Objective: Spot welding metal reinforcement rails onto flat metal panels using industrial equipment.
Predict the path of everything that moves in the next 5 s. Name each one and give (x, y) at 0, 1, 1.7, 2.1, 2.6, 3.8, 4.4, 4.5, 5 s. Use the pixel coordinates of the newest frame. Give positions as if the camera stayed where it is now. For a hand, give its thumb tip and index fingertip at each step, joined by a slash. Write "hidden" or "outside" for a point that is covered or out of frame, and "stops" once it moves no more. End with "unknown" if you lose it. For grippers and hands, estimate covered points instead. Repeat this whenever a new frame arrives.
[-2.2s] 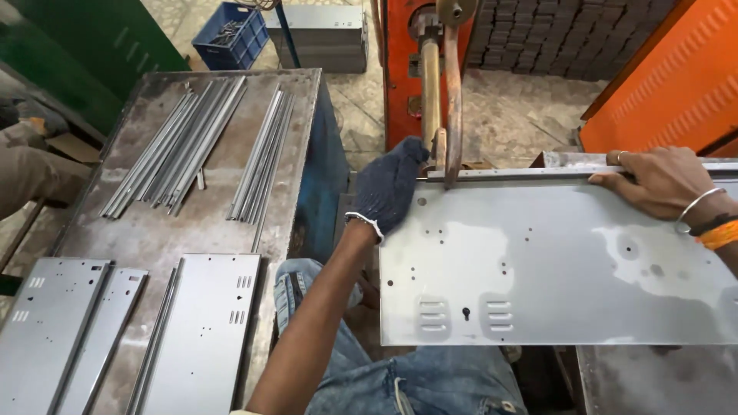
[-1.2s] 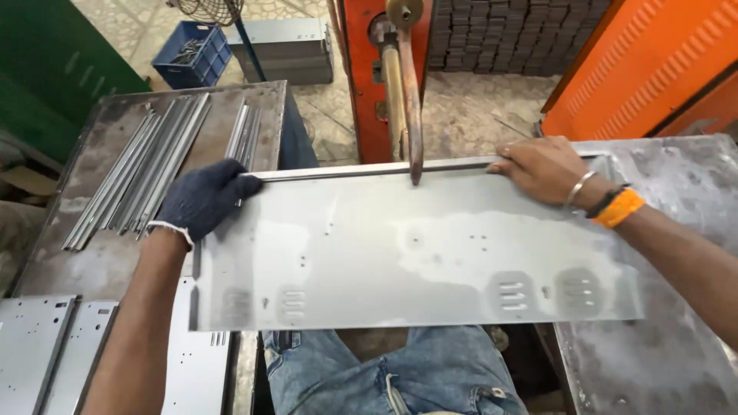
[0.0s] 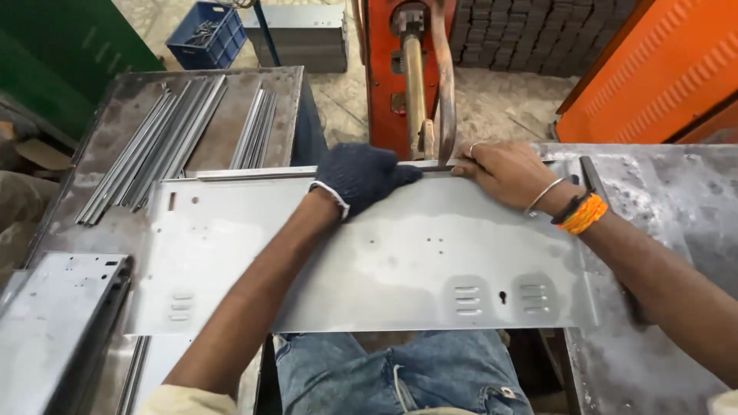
grey vented metal panel with pale patches: (367, 249) (305, 261) (394, 353) (399, 357) (391, 356) outside (191, 322) stops
long square metal guide bar: (375, 168) (308, 193) (399, 280) (399, 280) (396, 282) (393, 270) (431, 253) (411, 247) (366, 198)
flat metal file with black handle: (611, 231) (611, 231) (611, 231) (611, 231) (611, 231) (611, 231) (611, 231) (611, 231) (583, 226)
left hand: (416, 174)/(383, 180) (344, 193)/(312, 201) (430, 281)/(401, 278) (380, 301)/(368, 279) (377, 300)/(365, 283) (132, 362)/(118, 351) (428, 230)/(435, 233) (407, 224)/(416, 225) (387, 169)/(392, 166)
right hand: (460, 168)/(471, 162) (474, 176)/(481, 178) (506, 270)/(500, 243) (463, 289)/(465, 260) (432, 294)/(431, 281) (419, 282)/(426, 277) (544, 261)/(543, 254) (583, 257)/(601, 242) (565, 257)/(567, 239)

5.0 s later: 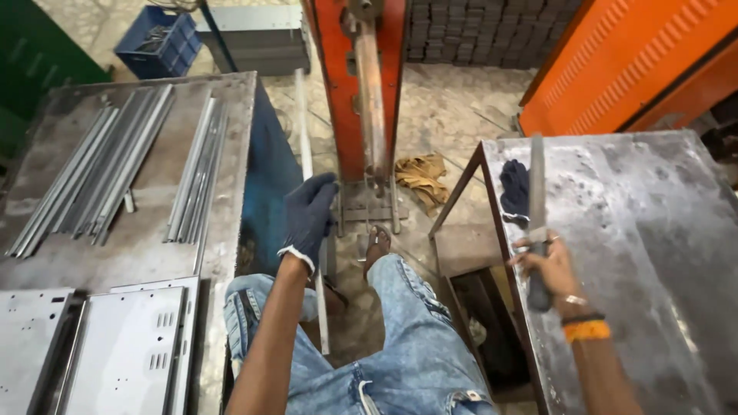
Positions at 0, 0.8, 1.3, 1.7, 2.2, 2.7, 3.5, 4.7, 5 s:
long square metal guide bar: (311, 213) (362, 151) (362, 155) (348, 145) (353, 137) (345, 133) (351, 177) (330, 181) (346, 240)
flat metal file with black handle: (539, 225) (398, 221) (397, 250) (386, 234) (391, 224) (387, 215) (396, 268) (375, 197) (396, 189)
left hand: (330, 181)/(337, 177) (376, 112)/(386, 123) (373, 138)/(382, 151) (363, 130)/(371, 140) (368, 119)/(372, 141) (362, 111)/(365, 138) (367, 147)/(372, 169) (324, 141)/(330, 154) (302, 192)/(313, 207)
right hand: (524, 258)/(525, 239) (393, 226)/(382, 227) (389, 251)/(376, 260) (382, 247)/(370, 254) (386, 234)/(374, 243) (382, 225)/(371, 234) (390, 273)/(378, 282) (443, 267)/(423, 232) (474, 181)/(445, 167)

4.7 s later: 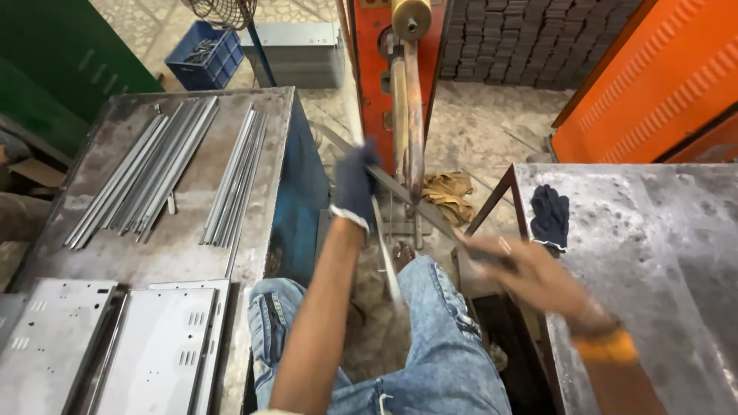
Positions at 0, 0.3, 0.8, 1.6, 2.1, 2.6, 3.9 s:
long square metal guide bar: (369, 184) (380, 242) (405, 255) (387, 179) (384, 186) (388, 159) (366, 226)
flat metal file with black handle: (415, 202) (434, 195) (460, 177) (429, 232) (418, 251) (421, 235) (460, 211)
left hand: (367, 146)/(371, 159) (342, 193)/(351, 208) (356, 205)/(366, 214) (368, 135)/(394, 160) (377, 137)/(398, 175) (398, 115)/(403, 158) (368, 174)/(368, 185)
right hand: (477, 274)/(459, 238) (512, 193)/(483, 178) (519, 165)/(495, 152) (464, 326)/(469, 290) (426, 333)/(437, 290) (413, 310)/(426, 275) (534, 245)/(515, 220)

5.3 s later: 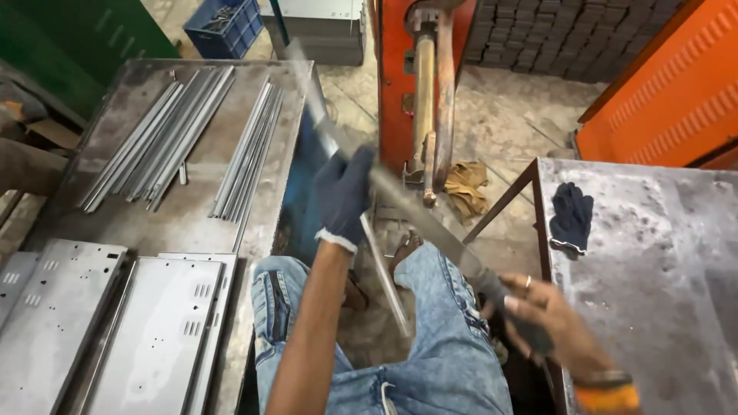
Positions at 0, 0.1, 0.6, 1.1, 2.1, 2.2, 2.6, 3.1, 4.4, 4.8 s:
long square metal guide bar: (352, 190) (374, 164) (415, 183) (415, 153) (409, 276) (441, 312) (476, 287) (467, 286) (577, 241) (704, 233)
flat metal file with black handle: (450, 244) (451, 233) (444, 235) (447, 224) (549, 286) (573, 284) (606, 215) (604, 225) stops
loose dark work glove: (571, 217) (571, 217) (571, 217) (571, 217) (571, 217) (571, 217) (571, 217) (571, 196) (561, 197) (561, 197)
left hand: (363, 149)/(369, 160) (398, 122)/(400, 143) (433, 139)/(440, 155) (437, 114)/(440, 141) (414, 234)/(417, 236) (440, 248)/(446, 255) (494, 254)/(500, 257) (481, 252)/(487, 254) (478, 246)/(484, 235) (520, 243)/(527, 239)
right hand: (507, 298)/(487, 279) (502, 317)/(483, 294) (445, 245)/(421, 252) (444, 227)/(422, 235) (553, 289)/(539, 294) (575, 285)/(564, 293) (611, 237)/(621, 231) (563, 211)/(573, 192) (569, 244)/(572, 254) (684, 230)/(701, 236)

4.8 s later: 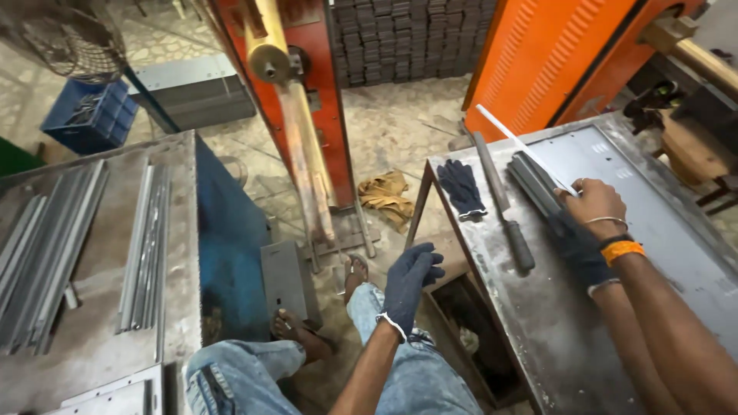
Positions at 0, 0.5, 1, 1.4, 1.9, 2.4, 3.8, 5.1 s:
smooth grey vented metal panel: (652, 225) (652, 225) (622, 259) (586, 289) (493, 280) (325, 319) (294, 266) (293, 237)
long square metal guide bar: (571, 190) (593, 212) (577, 212) (563, 186) (548, 210) (442, 212) (328, 167) (330, 157)
left hand: (426, 255)/(433, 248) (446, 243)/(452, 238) (500, 259)/(504, 256) (550, 287)/(548, 266) (426, 275)/(427, 245) (276, 286)/(286, 259) (182, 197)/(184, 193) (142, 346)/(148, 339)
right hand: (555, 192)/(570, 193) (577, 211)/(594, 208) (557, 211)/(572, 210) (557, 196)/(558, 202) (543, 220)/(529, 216) (444, 231)/(432, 228) (357, 158)/(362, 153) (348, 157)/(349, 149)

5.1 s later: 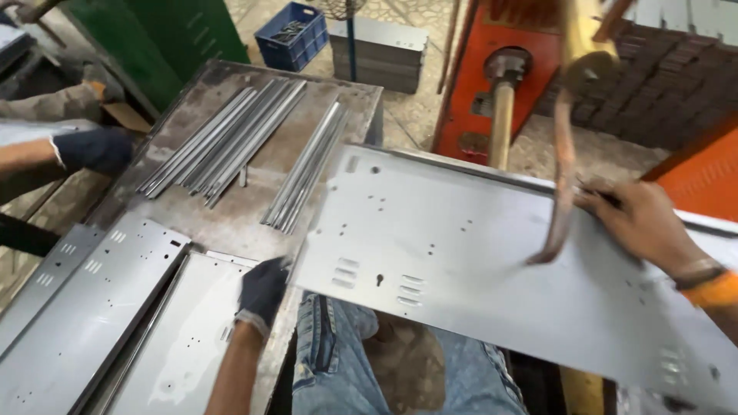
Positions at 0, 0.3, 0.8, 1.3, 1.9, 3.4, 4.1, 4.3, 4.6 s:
smooth grey vented metal panel: (519, 259) (533, 267) (539, 272) (549, 286) (538, 281) (543, 274) (544, 355) (550, 367) (598, 360)
long square metal guide bar: (559, 188) (551, 183) (562, 185) (563, 196) (551, 196) (557, 195) (550, 257) (549, 267) (607, 257)
thin metal reinforcement rail: hidden (237, 196) (518, 235) (567, 206) (552, 205) (556, 201) (548, 265) (548, 274) (606, 266)
left hand: (281, 261)/(285, 257) (133, 318)/(139, 299) (350, 235)/(343, 233) (406, 187)/(405, 168) (378, 179)/(380, 171) (387, 173)/(387, 166) (368, 234)/(366, 229) (372, 240)/(365, 235) (412, 233)/(406, 224)
right hand: (586, 199)/(585, 190) (575, 192)/(569, 183) (575, 188)/(564, 179) (587, 206)/(575, 190) (580, 203)/(578, 192) (715, 226)/(710, 225) (729, 297)/(732, 289) (732, 300)/(729, 289) (674, 287)/(685, 272)

